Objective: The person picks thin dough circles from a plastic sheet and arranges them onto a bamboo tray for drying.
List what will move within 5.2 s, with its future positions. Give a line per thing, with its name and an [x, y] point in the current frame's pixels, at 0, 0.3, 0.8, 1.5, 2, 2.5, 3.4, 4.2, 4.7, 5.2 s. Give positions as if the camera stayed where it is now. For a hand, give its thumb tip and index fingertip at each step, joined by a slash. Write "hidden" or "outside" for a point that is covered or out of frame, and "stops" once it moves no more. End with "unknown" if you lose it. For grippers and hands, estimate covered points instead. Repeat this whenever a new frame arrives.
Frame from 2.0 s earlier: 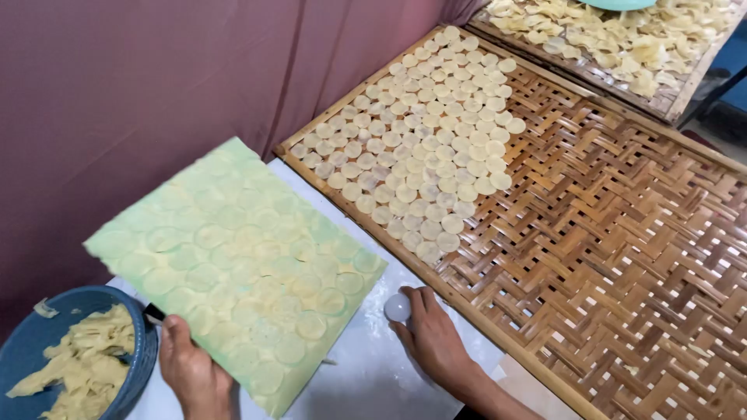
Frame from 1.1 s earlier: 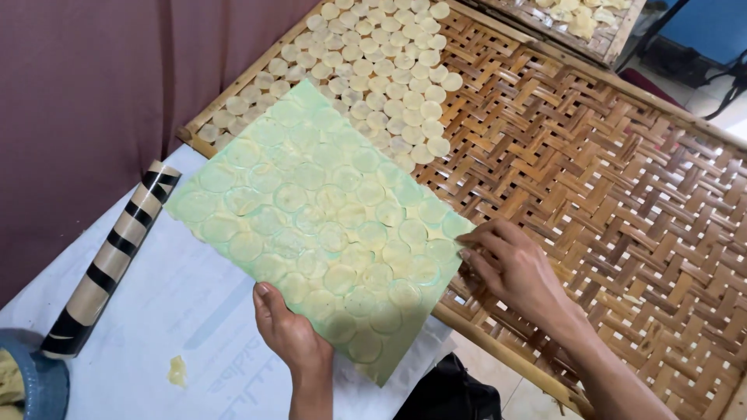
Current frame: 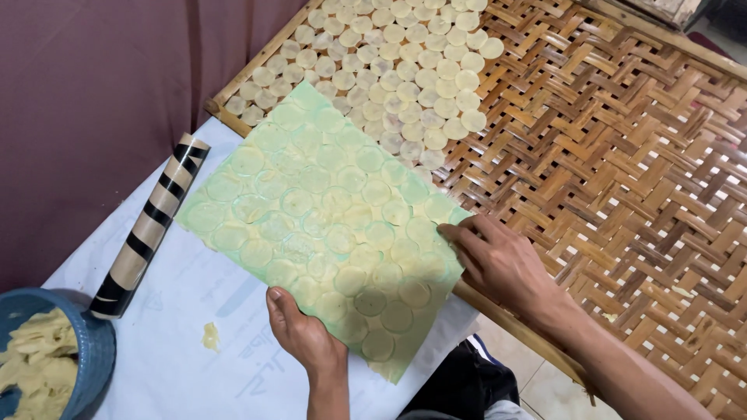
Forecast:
green plastic sheet with dough: [327, 228] [327, 230] [335, 210] [366, 177] [371, 185] [364, 175] [356, 168] [363, 172] [365, 176] [365, 180]
thin dough circle: [441, 247] [441, 247] [447, 243] [503, 0] outside stops
left hand: [273, 288]/[289, 271] [274, 289]/[289, 267] [275, 260]/[297, 249] [291, 208]/[313, 212] [295, 215]/[313, 212] [292, 204]/[315, 203] [293, 209]/[315, 215] [298, 209]/[319, 213] stops
right hand: [456, 248]/[443, 231] [451, 255]/[438, 235] [461, 253]/[464, 243] [502, 3]/outside outside [480, 108]/[477, 99] [477, 187]/[478, 177] [476, 184]/[485, 176] [473, 187]/[486, 177] [471, 189]/[485, 184]

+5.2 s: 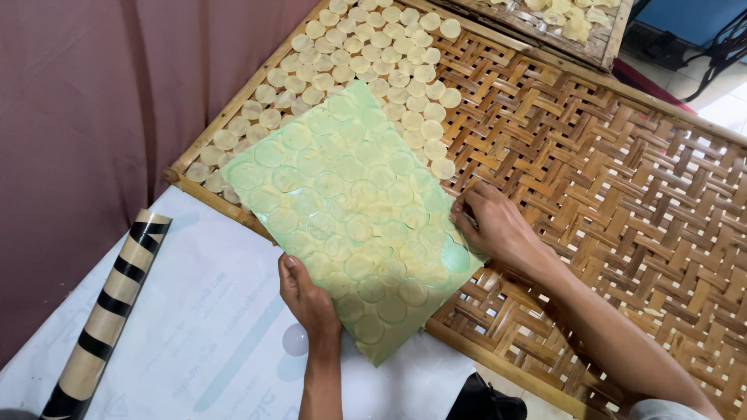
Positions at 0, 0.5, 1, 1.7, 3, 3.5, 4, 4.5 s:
thin dough circle: hidden [452, 219] [455, 190] [441, 59] [441, 25] stops
thin dough circle: hidden hidden hidden hidden hidden hidden [484, 236] [482, 210]
right hand: [453, 216]/[464, 209] [453, 219]/[458, 211] [466, 187]/[468, 181] [446, 51]/[449, 49] [487, 247]/[482, 232] [489, 236]/[495, 225] [487, 232]/[485, 224] [495, 209]/[490, 201]

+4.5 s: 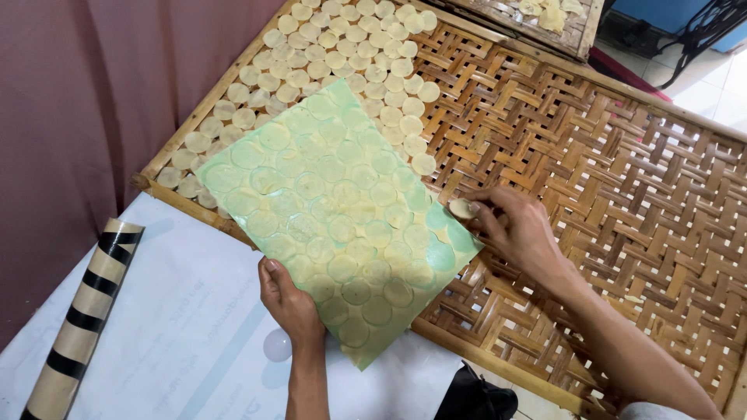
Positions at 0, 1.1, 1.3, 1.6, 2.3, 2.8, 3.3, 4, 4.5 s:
green plastic sheet with dough: [338, 219] [349, 221] [346, 220] [339, 224] [354, 230] stops
thin dough circle: [462, 209] [413, 32] [413, 40] stops
thin dough circle: hidden hidden hidden hidden [380, 241] [403, 165] [425, 72] [412, 70] [412, 70]
right hand: [476, 206]/[471, 198] [427, 32]/[435, 8] [426, 49]/[453, 14] [406, 218]/[394, 207] [389, 239]/[394, 229] [416, 155]/[416, 149] [433, 64]/[436, 63] [399, 149]/[386, 139] [355, 236]/[350, 223]

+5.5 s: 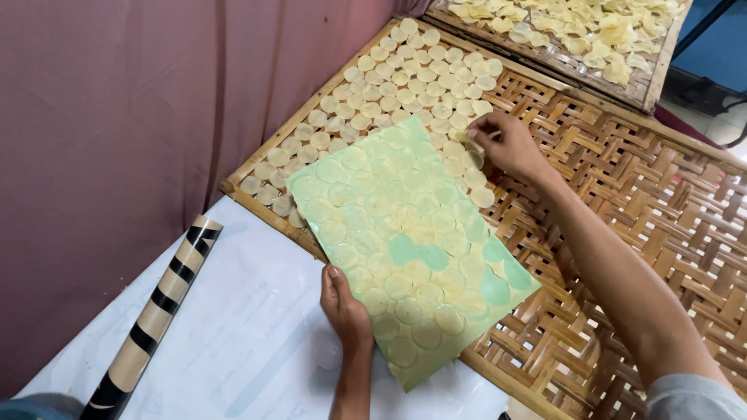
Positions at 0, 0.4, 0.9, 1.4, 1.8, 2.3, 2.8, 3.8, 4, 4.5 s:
green plastic sheet with dough: [407, 249] [409, 245] [404, 244] [392, 249] [395, 234] [396, 236] [397, 238] [401, 238] stops
thin dough circle: [465, 136] [492, 88] [485, 86] stops
thin dough circle: hidden hidden hidden hidden hidden hidden [473, 293] [485, 132] [494, 108] [492, 107]
left hand: [333, 267]/[351, 261] [333, 265]/[353, 265] [327, 265]/[343, 275] [323, 269]/[338, 274] [326, 259]/[342, 268] [328, 261]/[345, 257] [330, 259]/[346, 252] [331, 256]/[346, 258] stops
right hand: [471, 132]/[471, 131] [493, 96]/[505, 77] [313, 387]/[265, 280] outside/[176, 416] [452, 243]/[449, 227] [466, 297]/[473, 287] [463, 303]/[468, 283] [487, 131]/[489, 127] [495, 107]/[498, 102] [492, 126]/[499, 112]

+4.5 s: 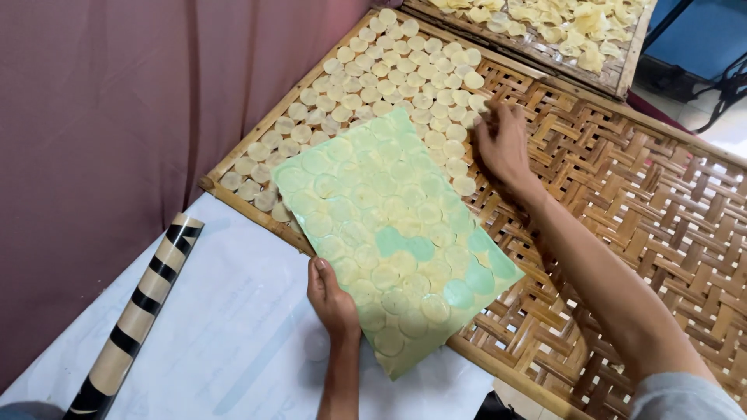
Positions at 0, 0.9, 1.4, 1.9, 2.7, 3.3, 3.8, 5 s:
thin dough circle: hidden hidden hidden [436, 275] [449, 272] [443, 292] [444, 260] [471, 240]
right hand: [478, 122]/[485, 107] [444, 278]/[446, 267] [427, 275]/[427, 266] [438, 278]/[434, 269] [450, 272]/[449, 261] [447, 304]/[446, 291] [445, 263]/[442, 254] [473, 240]/[470, 231]

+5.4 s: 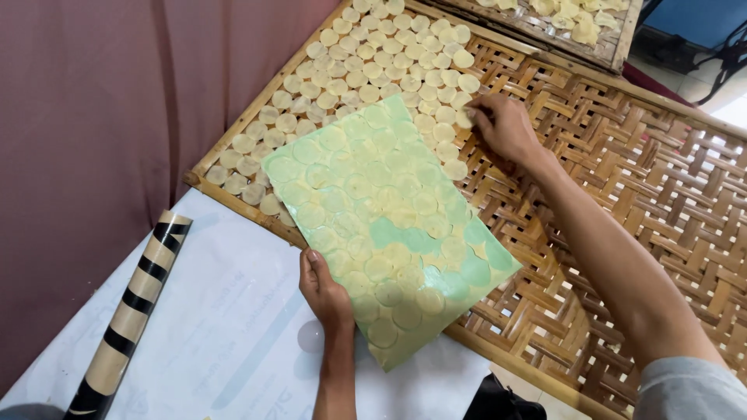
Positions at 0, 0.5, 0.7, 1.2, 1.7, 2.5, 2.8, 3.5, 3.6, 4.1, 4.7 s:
thin dough circle: [466, 118] [475, 73] stops
thin dough circle: hidden hidden hidden hidden [438, 235] [458, 170] [477, 88] [481, 39] stops
right hand: [472, 114]/[470, 107] [483, 67]/[483, 58] [479, 79]/[485, 67] [431, 208]/[428, 200] [439, 241]/[441, 230] [469, 164]/[469, 158] [480, 85]/[483, 83] [495, 34]/[499, 34] [494, 33]/[498, 35] [457, 135]/[452, 128] [437, 179]/[441, 171]

